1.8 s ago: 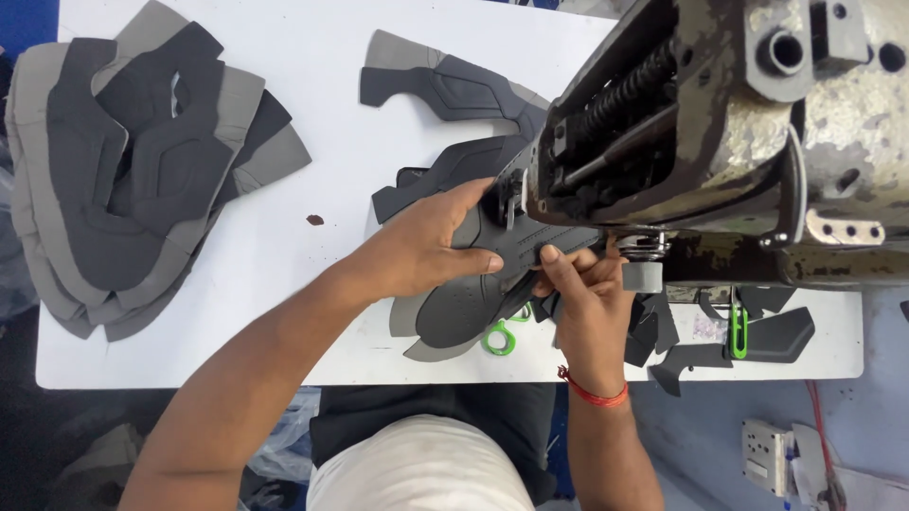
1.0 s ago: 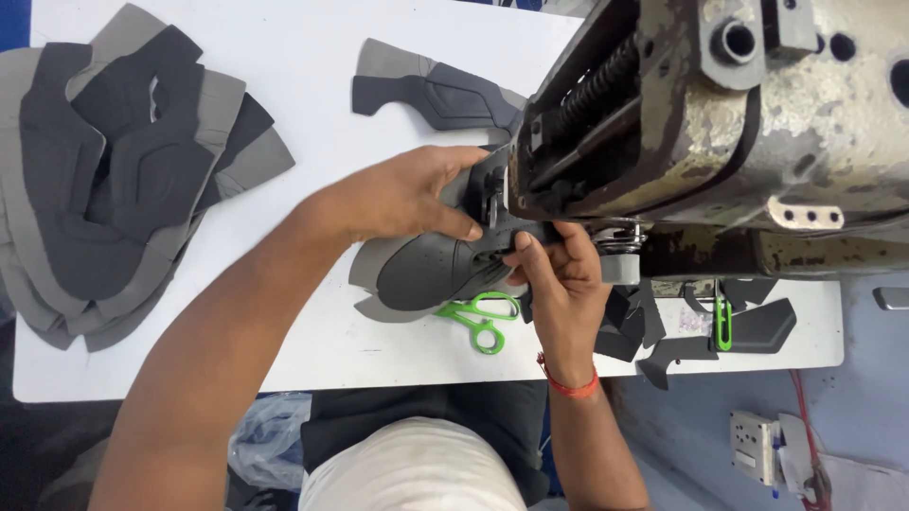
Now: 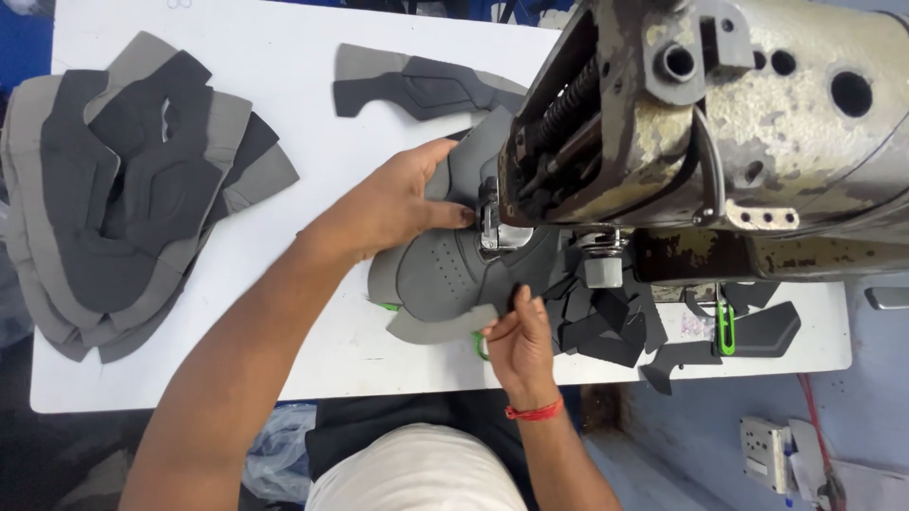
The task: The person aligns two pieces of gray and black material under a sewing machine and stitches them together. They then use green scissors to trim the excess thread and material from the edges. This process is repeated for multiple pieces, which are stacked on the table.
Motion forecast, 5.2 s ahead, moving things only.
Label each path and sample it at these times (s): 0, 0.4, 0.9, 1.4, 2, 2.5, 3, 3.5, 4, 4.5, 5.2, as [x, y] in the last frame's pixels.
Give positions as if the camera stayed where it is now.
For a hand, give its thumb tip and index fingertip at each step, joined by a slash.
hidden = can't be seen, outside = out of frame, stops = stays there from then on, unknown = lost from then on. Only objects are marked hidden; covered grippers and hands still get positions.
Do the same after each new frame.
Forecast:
gray and black perforated shoe upper: [476, 248] [490, 262] [496, 259] [488, 260] [487, 246] [491, 248] [503, 248] stops
gray and black shoe upper: [438, 94] [438, 94] [438, 94] [438, 94] [438, 94] [438, 94] [438, 94] [396, 77] [448, 48] [418, 107] [321, 260]
green scissors: [462, 332] [462, 332] [462, 332] [462, 332] [462, 332] [462, 332] [462, 332] [440, 352] [464, 332] [447, 320] [385, 428]
left hand: [479, 226]/[485, 162] [478, 222]/[487, 162] [481, 213]/[488, 172] [469, 240]/[459, 200] [467, 239]/[436, 199] [468, 231]/[425, 182] [409, 216]/[376, 177] [477, 141]/[454, 140] [437, 95]/[405, 65] [392, 133]/[385, 135] [329, 275]/[309, 207]
right hand: [532, 292]/[519, 310] [526, 301]/[532, 285] [525, 302]/[532, 285] [536, 290]/[560, 265] [542, 266]/[550, 248] [542, 269]/[551, 258] [503, 348]/[506, 318] [483, 366]/[493, 341] [486, 359]/[491, 339] [482, 353]/[494, 337] [450, 454]/[475, 432]

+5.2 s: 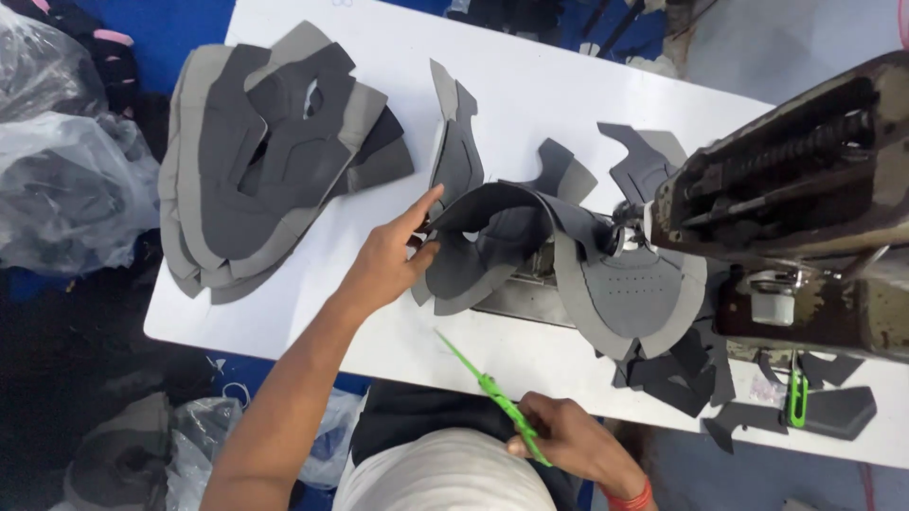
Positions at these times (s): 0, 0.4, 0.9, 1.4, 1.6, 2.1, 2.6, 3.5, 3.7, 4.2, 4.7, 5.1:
gray and black perforated shoe upper: [618, 260] [618, 260] [618, 260] [618, 260] [618, 260] [612, 260] [584, 246] [559, 211] [563, 195] [558, 208] stops
gray and black shoe upper: [476, 227] [480, 239] [480, 237] [489, 152] [517, 84] [553, 39] hidden hidden hidden hidden hidden hidden
green scissors: [497, 395] [482, 332] [481, 321] [536, 327] [542, 314] [542, 323] stops
small black fabric patch: hidden hidden hidden hidden hidden hidden hidden hidden hidden hidden [716, 375] [733, 327]
left hand: [438, 250]/[441, 184] [441, 272]/[440, 199] [441, 272]/[436, 202] [429, 166]/[457, 110] [452, 75]/[430, 32] [579, 197]/[563, 216] [575, 256]/[578, 256] [589, 238]/[589, 258] [598, 223]/[606, 240] [543, 298]/[531, 309] [514, 371]/[503, 366] [512, 370]/[499, 368]
right hand: [508, 448]/[532, 433] [474, 385]/[504, 360] [475, 373]/[482, 372] [551, 372]/[570, 358] [554, 371]/[567, 351] [575, 369]/[635, 314] [646, 321]/[668, 280] [669, 270]/[660, 275] [691, 269]/[698, 263] [743, 398]/[742, 387] [719, 385]/[715, 374] [721, 316]/[733, 308]

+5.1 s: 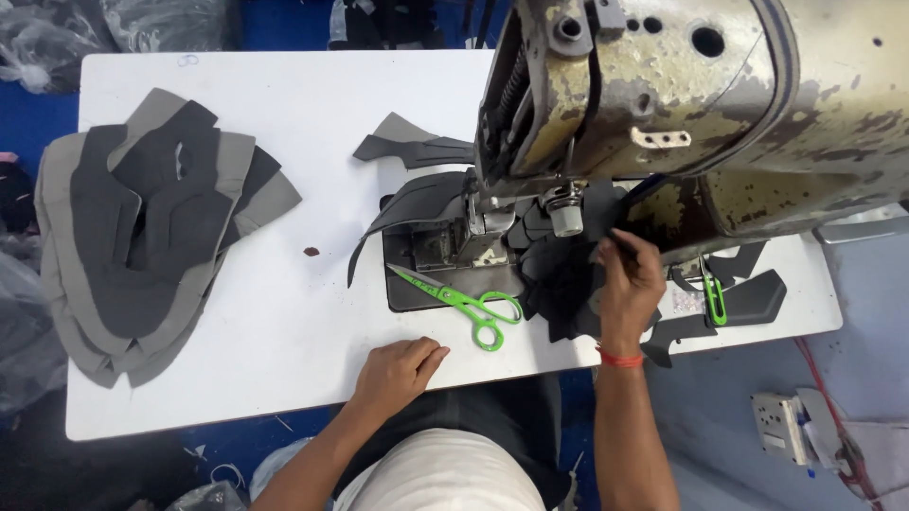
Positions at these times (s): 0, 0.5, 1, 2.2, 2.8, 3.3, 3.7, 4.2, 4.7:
small black fabric patch: [619, 250] [467, 305] [457, 365] [448, 346] [452, 352] [617, 333] [634, 365] [493, 347] [482, 341]
gray and black shoe upper: [151, 230] [151, 230] [151, 230] [153, 216] [88, 235] [414, 311] [508, 321] [518, 311] [513, 310]
left hand: [445, 354]/[433, 355] [466, 318]/[473, 320] [424, 363]/[444, 342] [140, 241]/[75, 246] [30, 231]/[16, 209] [337, 370]/[344, 344] [472, 358]/[473, 336] [463, 357]/[477, 342] [476, 362]/[483, 339]
right hand: [607, 243]/[614, 233] [487, 357]/[472, 334] [483, 362]/[470, 365] [448, 373]/[442, 339] [454, 367]/[448, 339] [627, 348]/[632, 326] [628, 385]/[663, 343] [497, 376]/[503, 323] [493, 376]/[483, 333]

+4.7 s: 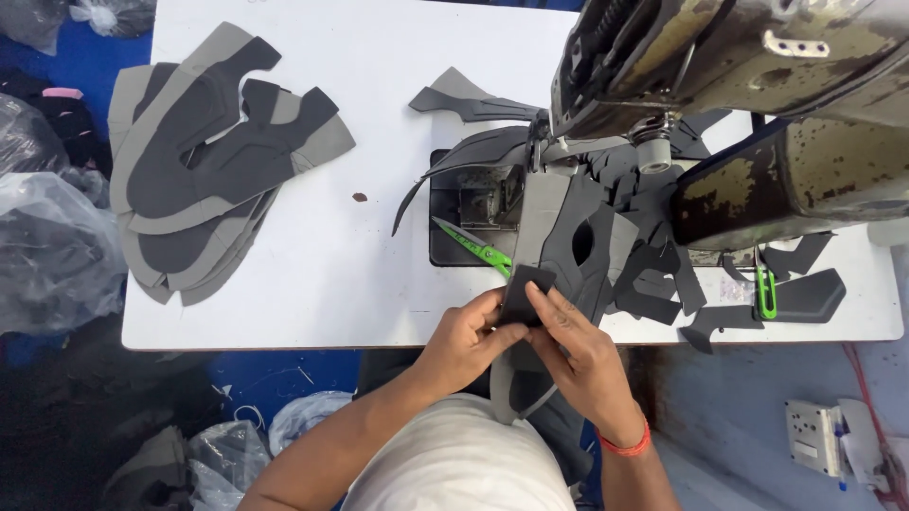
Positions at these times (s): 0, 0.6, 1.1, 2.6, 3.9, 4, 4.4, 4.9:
small black fabric patch: [524, 301] [486, 320] [480, 312] [475, 305] [474, 307] [478, 307] [474, 309] [459, 277]
gray and black shoe upper: [557, 277] [526, 283] [514, 286] [508, 280] [507, 282] [510, 282] [517, 282] [546, 280]
left hand: [516, 322]/[524, 301] [484, 332]/[489, 311] [475, 325]/[476, 304] [466, 313]/[473, 304] [467, 318]/[467, 316] [471, 320]/[463, 323] [491, 346]/[491, 329] [485, 315]/[487, 284]
right hand: [532, 337]/[529, 290] [557, 316]/[565, 272] [514, 334]/[532, 277] [493, 366]/[540, 265] [497, 360]/[539, 268] [501, 349]/[540, 271] [516, 351]/[544, 281] [581, 328]/[585, 301]

